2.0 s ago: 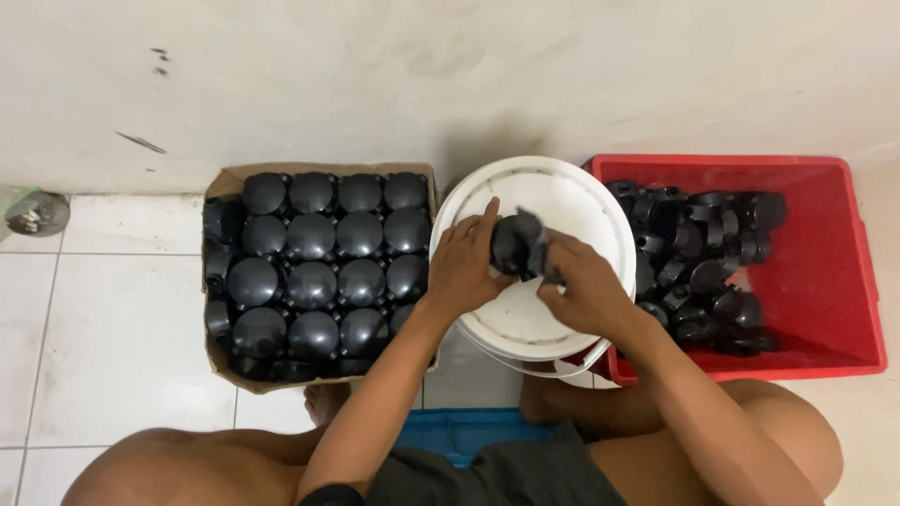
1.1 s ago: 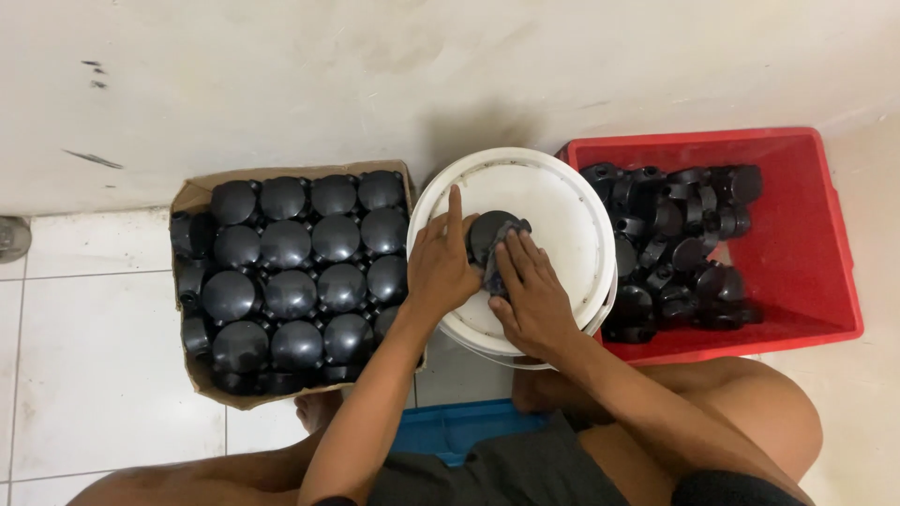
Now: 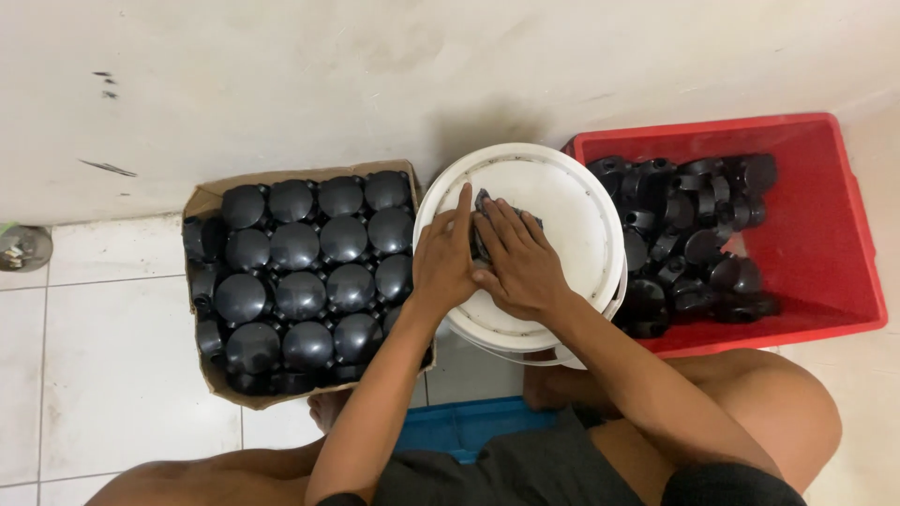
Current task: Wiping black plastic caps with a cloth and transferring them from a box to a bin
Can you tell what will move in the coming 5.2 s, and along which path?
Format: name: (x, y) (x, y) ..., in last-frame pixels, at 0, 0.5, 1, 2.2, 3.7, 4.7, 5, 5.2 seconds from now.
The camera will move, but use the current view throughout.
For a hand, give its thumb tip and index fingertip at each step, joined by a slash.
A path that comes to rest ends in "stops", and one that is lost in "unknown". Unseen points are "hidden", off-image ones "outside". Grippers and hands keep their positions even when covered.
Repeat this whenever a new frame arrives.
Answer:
round black plastic cap: (487, 238) (500, 234) (497, 236) (505, 232) (492, 229) (494, 233) (482, 237) (485, 227)
dark blue patterned cloth: (492, 225) (493, 236) (508, 209) (549, 257) (520, 223) (519, 236) (501, 230) (513, 238)
left hand: (484, 264)/(464, 188) (480, 258)/(468, 186) (500, 265)/(463, 186) (498, 261)/(491, 202) (504, 254)/(481, 201) (486, 257)/(488, 218) (483, 251)/(485, 214) (501, 255)/(481, 205)
right hand: (467, 274)/(476, 216) (480, 304)/(485, 242) (499, 228)/(502, 203) (537, 228)/(531, 223) (527, 226)/(520, 200) (488, 253)/(522, 204) (482, 258)/(491, 210) (503, 231)/(511, 198)

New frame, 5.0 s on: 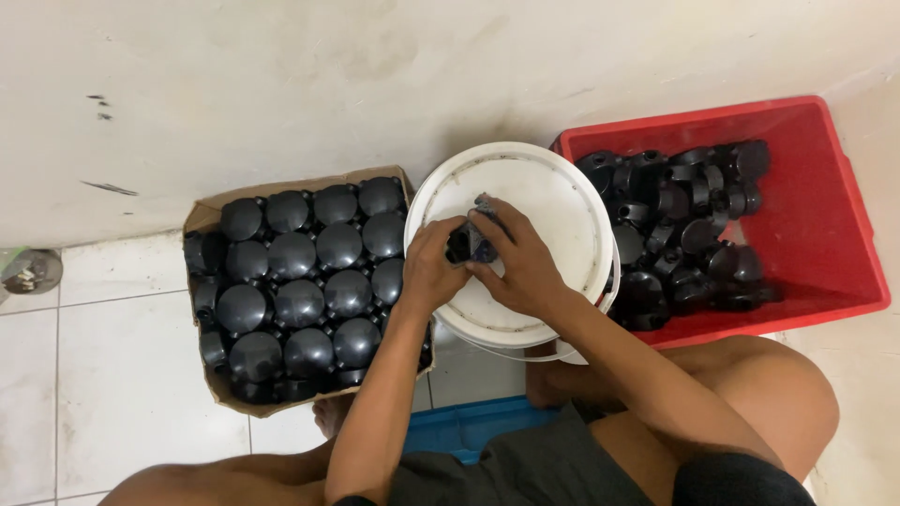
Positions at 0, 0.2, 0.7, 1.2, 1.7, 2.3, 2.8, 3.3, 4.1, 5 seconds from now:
round black plastic cap: (467, 240) (467, 230) (469, 219) (476, 239) (474, 228) (463, 238) (472, 231) (472, 236) (469, 235) (485, 232)
dark blue patterned cloth: (482, 232) (496, 239) (513, 222) (506, 226) (526, 201) (484, 207) (496, 210) (505, 228) (488, 214) (518, 220)
left hand: (469, 253)/(467, 217) (485, 256)/(461, 209) (478, 245)/(457, 203) (482, 258)/(479, 221) (480, 247)/(468, 215) (475, 248)/(467, 220) (480, 259)/(473, 215) (478, 253)/(478, 218) (483, 252)/(476, 217) (491, 248)/(472, 219)
right hand: (466, 260)/(470, 212) (486, 232)/(492, 200) (525, 215)/(511, 207) (495, 244)/(500, 239) (506, 213)/(519, 218) (469, 253)/(478, 203) (480, 244)/(492, 201) (493, 236)/(498, 223) (486, 259)/(482, 241) (506, 233)/(516, 210)

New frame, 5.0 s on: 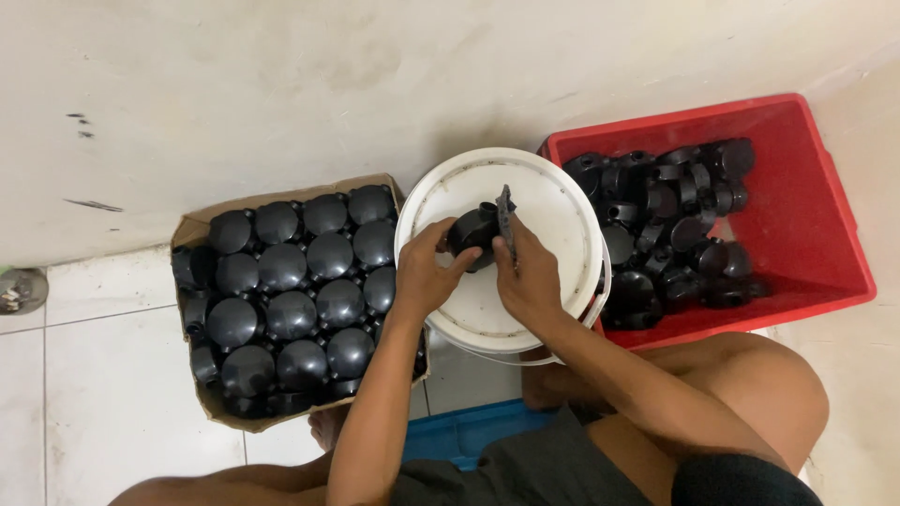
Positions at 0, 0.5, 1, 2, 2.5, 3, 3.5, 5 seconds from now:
round black plastic cap: (474, 235) (455, 246) (454, 247) (463, 231) (459, 236) (463, 228) (459, 227) (455, 231)
dark blue patterned cloth: (506, 222) (475, 207) (471, 207) (509, 195) (508, 217) (520, 223) (505, 203) (530, 202)
left hand: (480, 251)/(461, 222) (480, 253)/(467, 227) (474, 259)/(459, 232) (470, 256)/(453, 224) (471, 260)/(455, 227) (481, 261)/(446, 203) (475, 264)/(433, 193) (469, 263)/(425, 195)
right hand: (495, 236)/(505, 212) (467, 244)/(471, 207) (461, 264)/(463, 211) (533, 200)/(517, 210) (516, 214)/(513, 182) (505, 226)/(499, 198) (512, 225)/(502, 189) (510, 237)/(515, 219)

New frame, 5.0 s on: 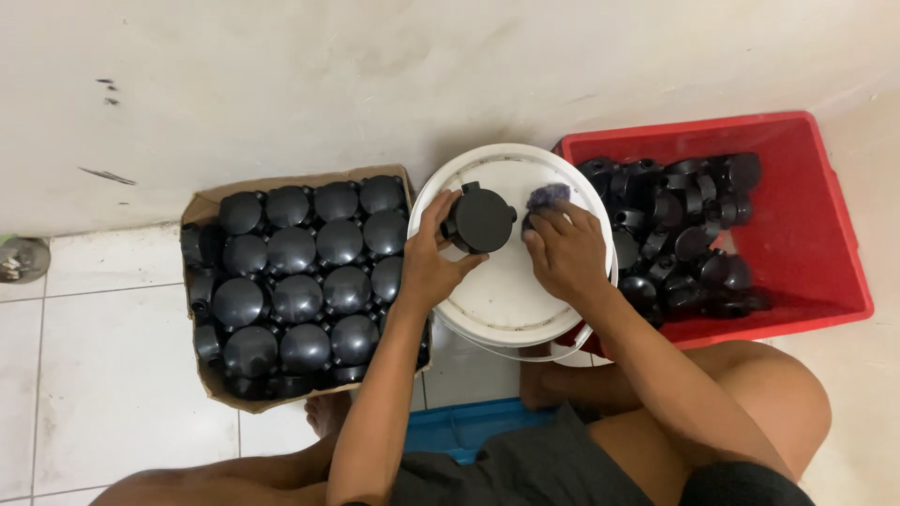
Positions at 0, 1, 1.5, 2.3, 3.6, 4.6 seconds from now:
round black plastic cap: (481, 221) (296, 222) (224, 237) (238, 253) stops
dark blue patterned cloth: (546, 201) (537, 220) (537, 220) (537, 220) (558, 209) (546, 216)
left hand: (485, 257)/(446, 187) (257, 241)/(253, 231) (191, 259)/(183, 257) (195, 271)/(193, 257) (588, 206)/(581, 196) (638, 293)/(611, 273)
right hand: (526, 234)/(530, 217) (293, 216)/(294, 192) (229, 232)/(227, 211) (236, 242)/(232, 233) (694, 189)/(692, 175) (669, 296)/(668, 285)

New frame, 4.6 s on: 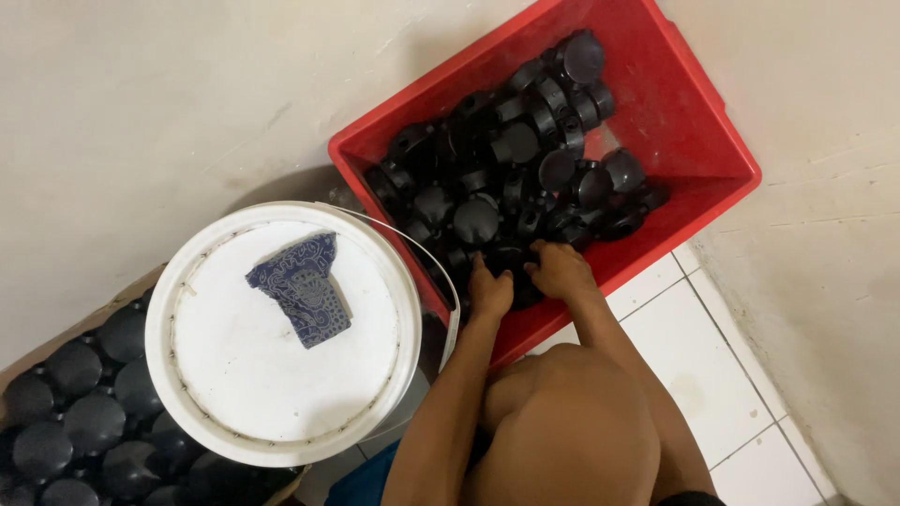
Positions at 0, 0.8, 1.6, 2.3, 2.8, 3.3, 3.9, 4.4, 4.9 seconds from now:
dark blue patterned cloth: (302, 288) (302, 288) (299, 296) (171, 346) (199, 357) (189, 338) (198, 378) (193, 363) (198, 356)
round black plastic cap: (509, 274) (470, 224) (199, 363) (176, 370) (192, 379) (202, 364) (204, 382) stops
left hand: (505, 267)/(476, 250) (418, 260)/(398, 209) (231, 401)/(155, 341) (207, 394)/(120, 334) (218, 393)/(131, 338) (235, 388)/(132, 326) (209, 390)/(135, 341) (199, 392)/(143, 340) (200, 389)/(141, 336)
right hand: (530, 265)/(532, 247) (531, 232)/(536, 204) (305, 274)/(293, 259) (188, 410)/(158, 368) (217, 439)/(186, 389) (190, 359)/(195, 306) (221, 456)/(187, 404) (199, 453)/(172, 388) (199, 426)/(173, 364)

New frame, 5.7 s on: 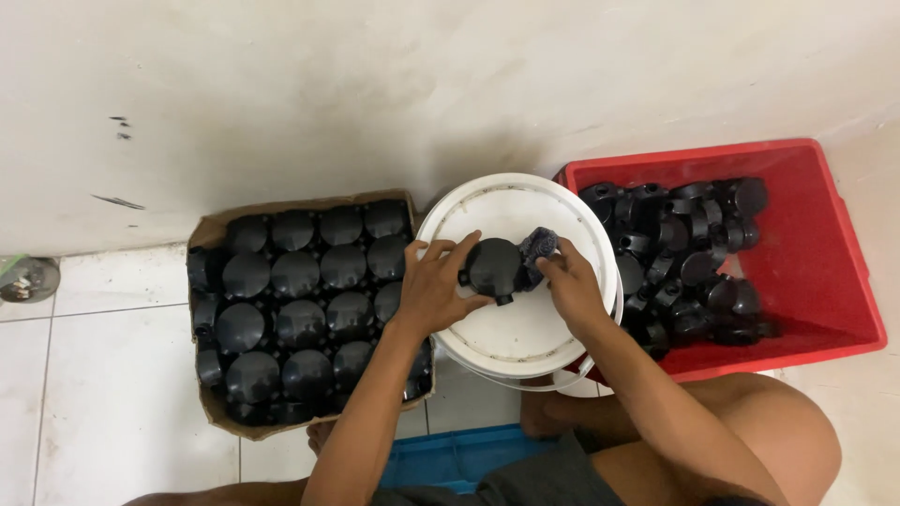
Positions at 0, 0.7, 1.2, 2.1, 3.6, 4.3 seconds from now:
dark blue patterned cloth: (536, 253) (533, 237) (529, 233) (509, 236) (493, 236) (543, 222)
round black plastic cap: (494, 268) (493, 265) (487, 253) (480, 261) (473, 262) (480, 257)
left hand: (489, 300)/(479, 232) (492, 298)/(487, 235) (488, 285)/(471, 227) (485, 283)/(474, 234) (476, 273)/(468, 248) (482, 273)/(468, 241)
right hand: (542, 261)/(539, 238) (517, 252)/(523, 235) (539, 245)/(533, 240) (503, 286)/(501, 238) (473, 286)/(470, 244) (565, 230)/(552, 238)

